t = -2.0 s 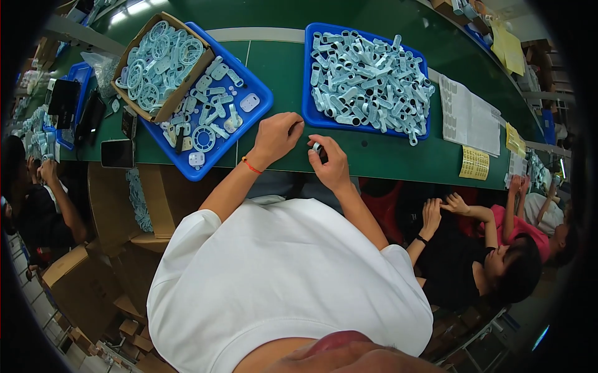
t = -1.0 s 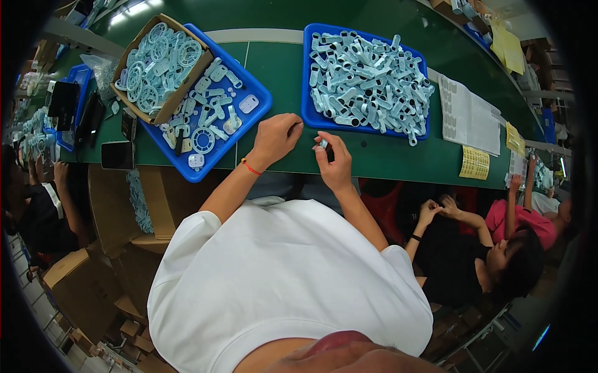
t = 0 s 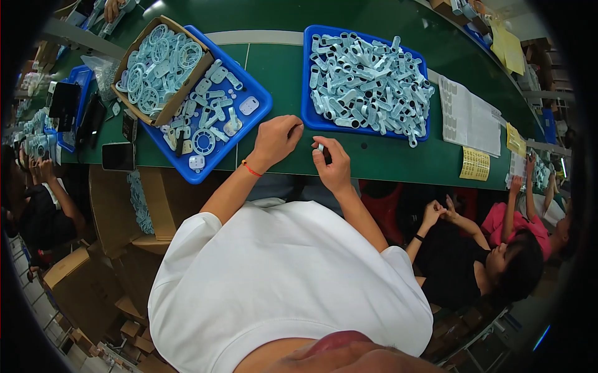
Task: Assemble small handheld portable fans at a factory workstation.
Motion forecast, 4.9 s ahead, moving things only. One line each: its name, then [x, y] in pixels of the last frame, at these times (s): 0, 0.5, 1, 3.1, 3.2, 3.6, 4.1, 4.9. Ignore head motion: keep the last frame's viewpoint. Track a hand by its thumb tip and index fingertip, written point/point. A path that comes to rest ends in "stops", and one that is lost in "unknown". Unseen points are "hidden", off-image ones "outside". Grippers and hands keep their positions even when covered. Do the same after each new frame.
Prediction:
small light-blue switch cover: [320, 147] [322, 147] [323, 153] [320, 157] [319, 157] [331, 152] [330, 159] [324, 155]
left hand: [300, 127]/[298, 126] [299, 124]/[296, 126] [304, 126]/[302, 123] [302, 127]/[302, 124] [302, 127]/[302, 124] [304, 149]/[303, 141] outside outside
right hand: [314, 149]/[315, 138] [315, 150]/[317, 139] [319, 153]/[318, 143] [315, 156]/[313, 144] [315, 156]/[313, 143] [327, 155]/[324, 140] [324, 159]/[325, 145] [321, 156]/[324, 146]

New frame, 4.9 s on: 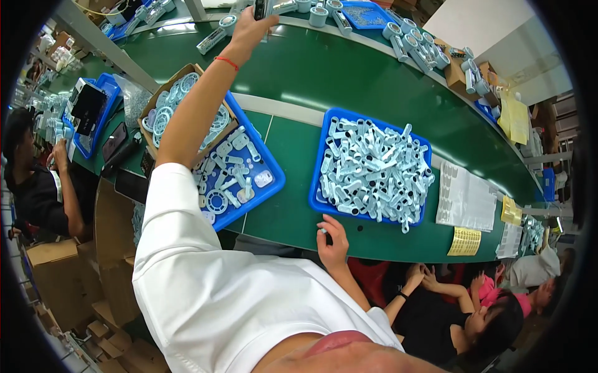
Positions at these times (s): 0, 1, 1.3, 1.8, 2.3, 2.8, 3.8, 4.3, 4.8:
light-blue handheld fan: [263, 9] [320, 230] [323, 232] [327, 230] [327, 229] [324, 229] [308, 236] stops
left hand: [272, 22]/[263, 17] [321, 249]/[307, 195] [317, 248]/[309, 197] [319, 242]/[309, 199] [316, 239]/[308, 202] [313, 237]/[306, 203] [302, 232]/[320, 216] [306, 230]/[316, 216] [306, 228]/[317, 216]

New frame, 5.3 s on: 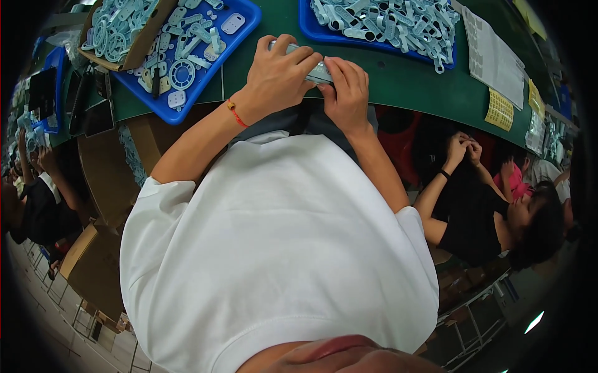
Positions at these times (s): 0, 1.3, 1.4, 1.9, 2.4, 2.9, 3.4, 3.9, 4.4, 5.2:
small light-blue switch cover: hidden hidden hidden hidden hidden [354, 80] [342, 80] [339, 76] [340, 73] hidden
light-blue handheld fan: [305, 63] [297, 80] [315, 82] [378, 84] [375, 82] [358, 58] [349, 53] [350, 48] [353, 51] [348, 86]
left hand: [308, 81]/[319, 58] outside outside outside outside [349, 120]/[336, 45] [338, 105]/[325, 42] [339, 93]/[329, 52] [345, 96]/[337, 62] [296, 108]/[303, 103]
right hand: [320, 81]/[325, 60] [312, 95]/[313, 63] [314, 100]/[323, 68] [340, 73]/[349, 66] [339, 75]/[350, 72] [348, 83]/[342, 51] [341, 89]/[338, 51] [347, 69]/[344, 53] [356, 69]/[342, 54] [315, 81]/[319, 75]

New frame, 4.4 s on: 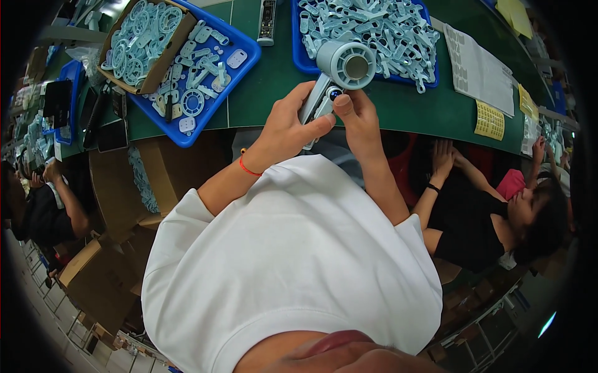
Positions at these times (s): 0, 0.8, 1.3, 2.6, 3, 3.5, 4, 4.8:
small light-blue switch cover: [328, 101] hidden hidden hidden hidden hidden [315, 110] [320, 109]
light-blue handheld fan: [338, 80] [338, 112] [301, 107] [300, 107] [300, 107] [302, 106] [313, 86] [321, 81]
left hand: [332, 120]/[326, 91] [293, 134]/[298, 129] [298, 125]/[303, 94] [307, 119]/[307, 98] [310, 117]/[307, 97] [307, 118]/[308, 95] [324, 138]/[282, 73] [315, 129]/[294, 66]
right hand: [339, 96]/[330, 84] [309, 109]/[313, 104] [314, 122]/[311, 90] [317, 119]/[318, 99] [320, 117]/[318, 100] [315, 119]/[315, 96] [317, 116]/[314, 94] [325, 109]/[322, 100]

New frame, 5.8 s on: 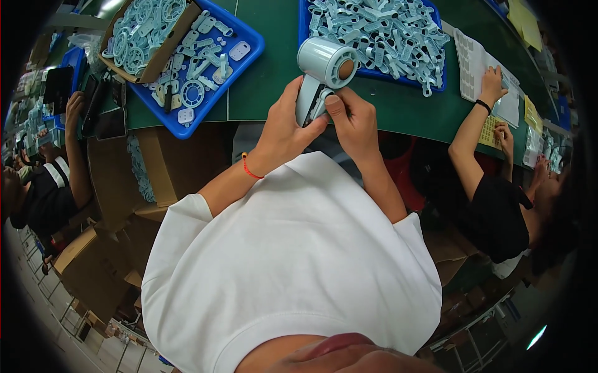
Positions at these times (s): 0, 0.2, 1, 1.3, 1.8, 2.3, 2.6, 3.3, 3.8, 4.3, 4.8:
light-blue handheld fan: [322, 76] [324, 77] [331, 83] [350, 98] [346, 125] [358, 143] [344, 107] [326, 101] stops
light-blue handheld fan: hidden hidden hidden outside outside outside outside [476, 67] stops
left hand: [326, 120]/[308, 79] [323, 118]/[310, 78] [320, 119]/[320, 86] [322, 128]/[328, 80] outside outside [286, 6]/[261, 5] [319, 110]/[334, 89] [328, 115]/[334, 92] stops
right hand: [326, 96]/[331, 102] [325, 96]/[327, 101] [327, 99]/[326, 102] [316, 116]/[325, 83] [325, 115]/[325, 108] [330, 119]/[338, 111] [323, 113]/[330, 92] [336, 122]/[341, 96] [336, 117]/[341, 94] [335, 115]/[342, 96] [338, 113]/[340, 96]

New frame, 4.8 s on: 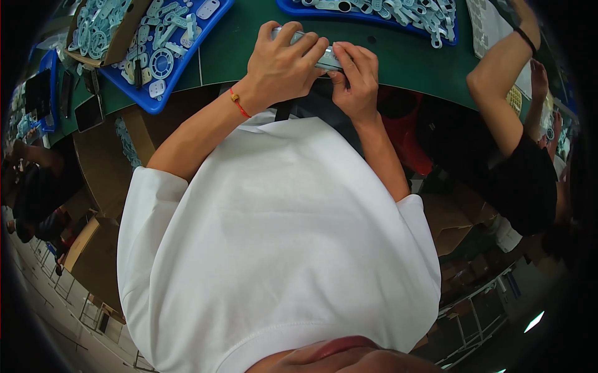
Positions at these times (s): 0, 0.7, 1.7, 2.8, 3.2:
small light-blue switch cover: hidden [337, 69] [318, 61] [322, 62] [323, 64]
light-blue handheld fan: [313, 50] [326, 40] [318, 38] [328, 32] [334, 37]
left hand: [318, 67]/[326, 43] [311, 88]/[263, 28] [318, 94]/[294, 34] [321, 81]/[303, 30] [321, 88]/[316, 48]
right hand: [333, 67]/[334, 47] [319, 82]/[327, 49] [306, 67]/[322, 69] [325, 54]/[331, 62] [325, 63]/[336, 69]

